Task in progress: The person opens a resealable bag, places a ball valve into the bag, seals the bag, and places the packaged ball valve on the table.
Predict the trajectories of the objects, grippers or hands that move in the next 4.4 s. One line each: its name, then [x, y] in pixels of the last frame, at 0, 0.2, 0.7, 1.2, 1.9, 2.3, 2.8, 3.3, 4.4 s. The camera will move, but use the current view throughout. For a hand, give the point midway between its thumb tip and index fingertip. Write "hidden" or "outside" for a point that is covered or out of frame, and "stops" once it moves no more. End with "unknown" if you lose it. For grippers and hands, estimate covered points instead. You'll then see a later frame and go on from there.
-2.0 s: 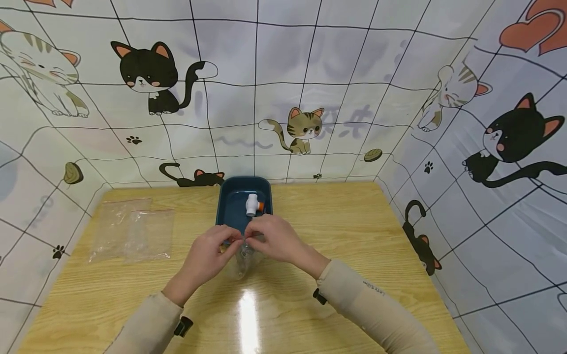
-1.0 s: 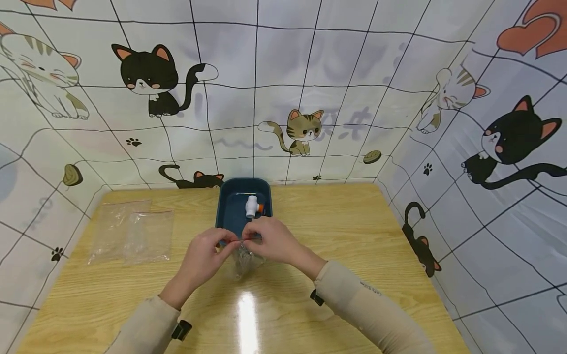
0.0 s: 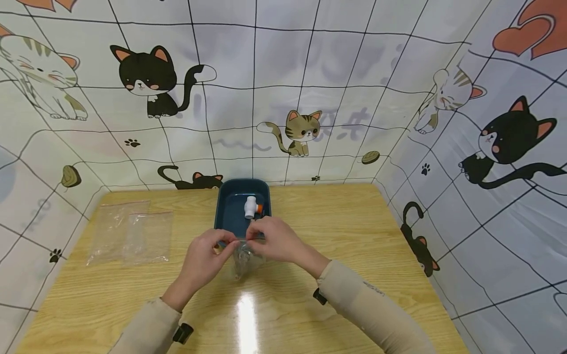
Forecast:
right hand: [251, 244] [252, 243] [250, 242] [247, 243] [253, 242] [253, 239] [256, 239] [258, 239] [262, 237]

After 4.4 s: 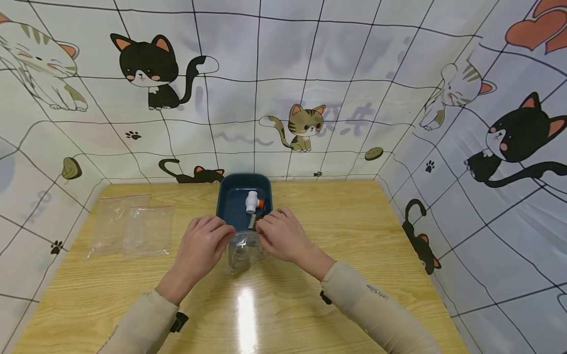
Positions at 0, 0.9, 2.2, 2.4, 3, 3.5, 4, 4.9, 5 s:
right hand: [263, 233] [272, 233] [276, 235] [276, 235] [281, 235] [263, 234] [237, 235] [251, 237] [254, 238]

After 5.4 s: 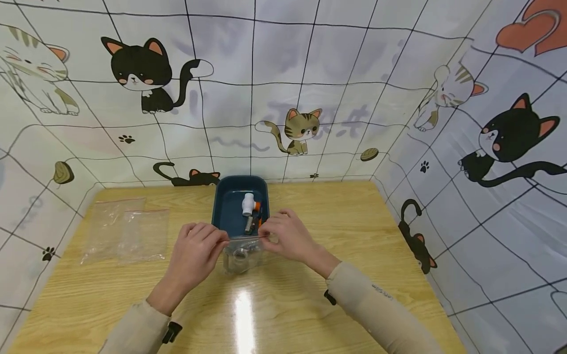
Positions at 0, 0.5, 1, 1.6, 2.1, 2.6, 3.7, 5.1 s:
clear resealable bag containing a metal ball valve: [244, 256] [244, 255] [244, 255] [243, 256] [242, 255] [248, 255] [312, 229] [323, 219]
left hand: [230, 242] [227, 242] [226, 243] [223, 243] [219, 242] [224, 245] [203, 237] [200, 246]
right hand: [265, 238] [277, 238] [277, 238] [263, 244] [250, 249] [258, 246] [322, 213] [339, 229]

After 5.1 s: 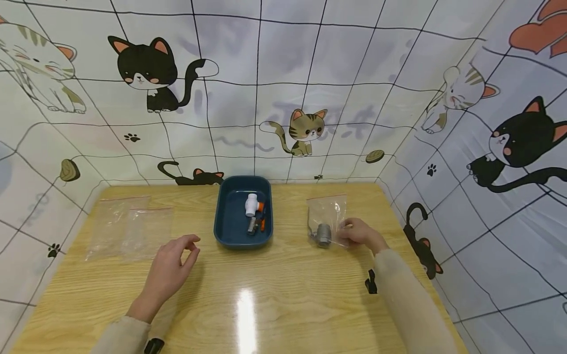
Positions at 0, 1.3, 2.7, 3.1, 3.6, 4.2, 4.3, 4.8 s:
empty clear resealable bag: [148, 234] [149, 236] [174, 262] [176, 263] [181, 266] [188, 265] [195, 265] [229, 269]
left hand: [202, 246] [177, 251] [164, 241] [166, 242] [171, 244] [182, 242] [189, 242] [228, 237]
right hand: [342, 231] [315, 215] [259, 240] [260, 241] [259, 241] [254, 240] [253, 239] [244, 237]

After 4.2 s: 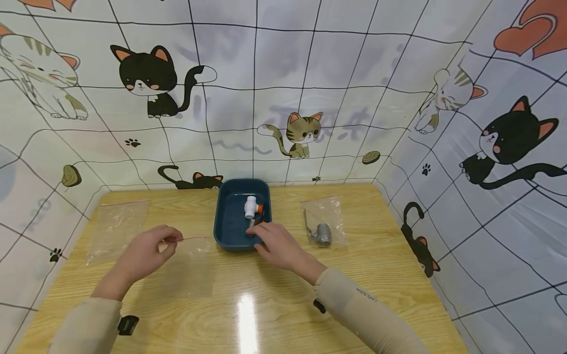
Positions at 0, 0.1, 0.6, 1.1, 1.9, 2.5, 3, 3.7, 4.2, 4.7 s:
empty clear resealable bag: [189, 265] [195, 266] [229, 268] [237, 269] [241, 267] [241, 267] stops
left hand: [182, 244] [189, 243] [228, 238] [245, 239] [246, 237] [249, 242] [248, 242] [246, 246] [244, 252] [242, 248]

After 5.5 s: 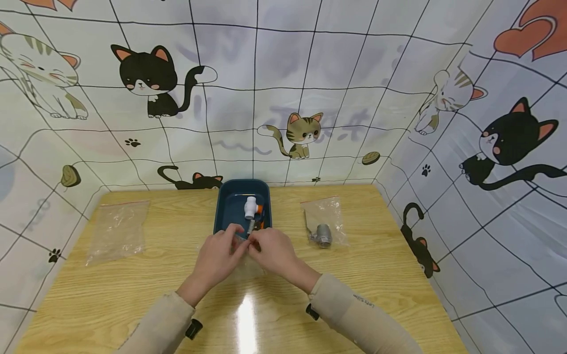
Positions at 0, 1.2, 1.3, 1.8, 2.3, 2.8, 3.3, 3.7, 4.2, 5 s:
left hand: [249, 238] [244, 238] [243, 237] [242, 235] [241, 237] [248, 235] [251, 256] [249, 264] [244, 260] [241, 262]
right hand: [251, 246] [254, 247] [254, 247] [259, 252] [258, 254] [255, 246] [262, 245] [268, 246] [261, 247] [263, 231]

